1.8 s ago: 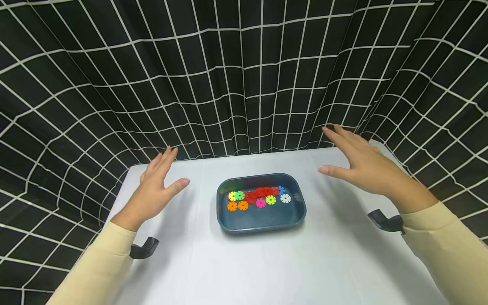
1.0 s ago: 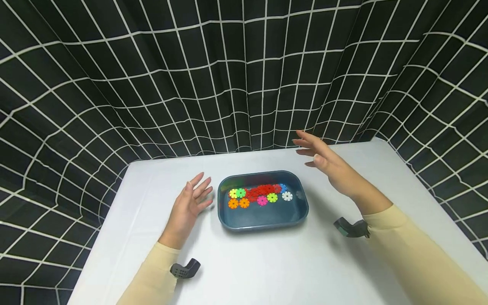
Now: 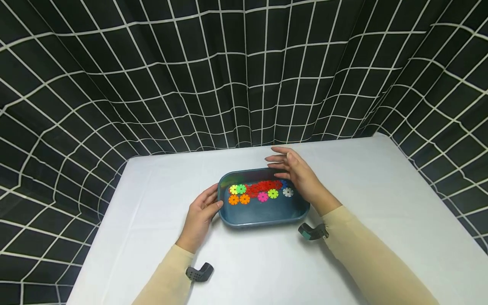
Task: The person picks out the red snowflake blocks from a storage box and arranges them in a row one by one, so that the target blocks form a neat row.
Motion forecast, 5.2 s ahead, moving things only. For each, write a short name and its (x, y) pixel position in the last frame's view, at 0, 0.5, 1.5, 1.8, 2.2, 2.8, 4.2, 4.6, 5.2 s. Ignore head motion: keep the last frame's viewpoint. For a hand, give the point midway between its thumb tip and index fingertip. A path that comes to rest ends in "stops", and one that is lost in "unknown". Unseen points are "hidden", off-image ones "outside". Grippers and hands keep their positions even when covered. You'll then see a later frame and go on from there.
red snowflake block: hidden hidden hidden hidden (267, 186) (267, 188) (265, 179) (276, 176) (304, 169)
right hand: (282, 151) (271, 164) (270, 174) (270, 169) (269, 182) (269, 188) (270, 177) (282, 172) (309, 164)

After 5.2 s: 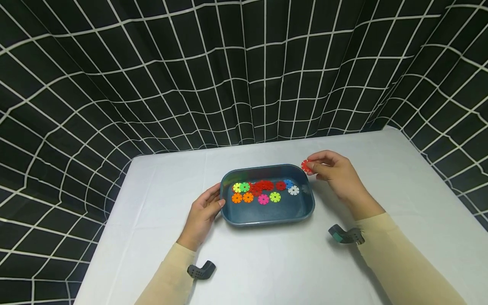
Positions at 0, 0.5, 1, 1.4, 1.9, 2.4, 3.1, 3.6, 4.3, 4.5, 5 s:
red snowflake block: (307, 167) (322, 170) (322, 178) (321, 181) stops
right hand: (313, 161) (328, 167) (329, 173) (328, 177) (328, 177) (326, 179) (335, 165) (337, 162) (336, 157) (335, 157) (332, 156)

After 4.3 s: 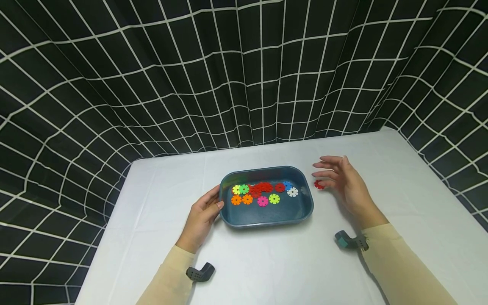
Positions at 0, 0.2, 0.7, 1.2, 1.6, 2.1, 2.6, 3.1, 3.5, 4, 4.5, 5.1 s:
red snowflake block: (280, 187) (280, 187) (280, 187) (280, 187) (280, 187) (280, 187) (280, 187) (280, 187) (277, 190) (275, 189) (270, 185) (268, 183)
right hand: (333, 158) (332, 157) (329, 157) (312, 165) (293, 170) (281, 164) (278, 165) (275, 181) (279, 187) (279, 188) (274, 184) (274, 181)

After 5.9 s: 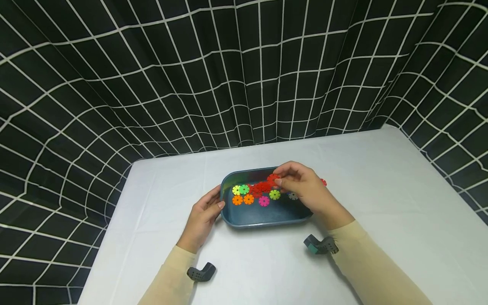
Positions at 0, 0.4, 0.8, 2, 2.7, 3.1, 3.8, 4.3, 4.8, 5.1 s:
red snowflake block: (273, 180) (290, 172) (305, 167) (333, 178) (331, 181) stops
right hand: (280, 178) (296, 170) (311, 163) (337, 173) (336, 178) (338, 173) stops

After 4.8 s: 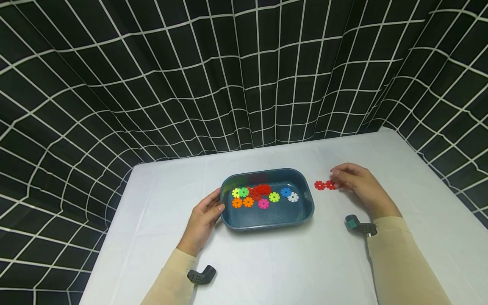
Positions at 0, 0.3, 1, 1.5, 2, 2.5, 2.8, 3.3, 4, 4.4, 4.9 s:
right hand: (337, 171) (335, 173) (337, 172) (335, 165) (326, 159) (311, 159) (300, 163) (280, 173) (266, 178) (268, 184) (269, 192)

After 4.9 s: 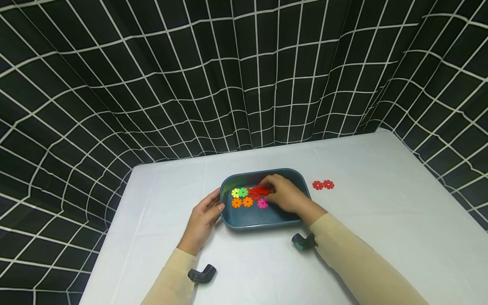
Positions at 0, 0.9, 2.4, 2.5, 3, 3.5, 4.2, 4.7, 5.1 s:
red snowflake block: (265, 191) (267, 189) (268, 182) (270, 181) (285, 177) (305, 175) (337, 175) (340, 181) (340, 182)
right hand: (268, 192) (270, 189) (273, 180) (275, 179) (290, 175) (310, 171) (343, 172) (346, 177) (345, 178)

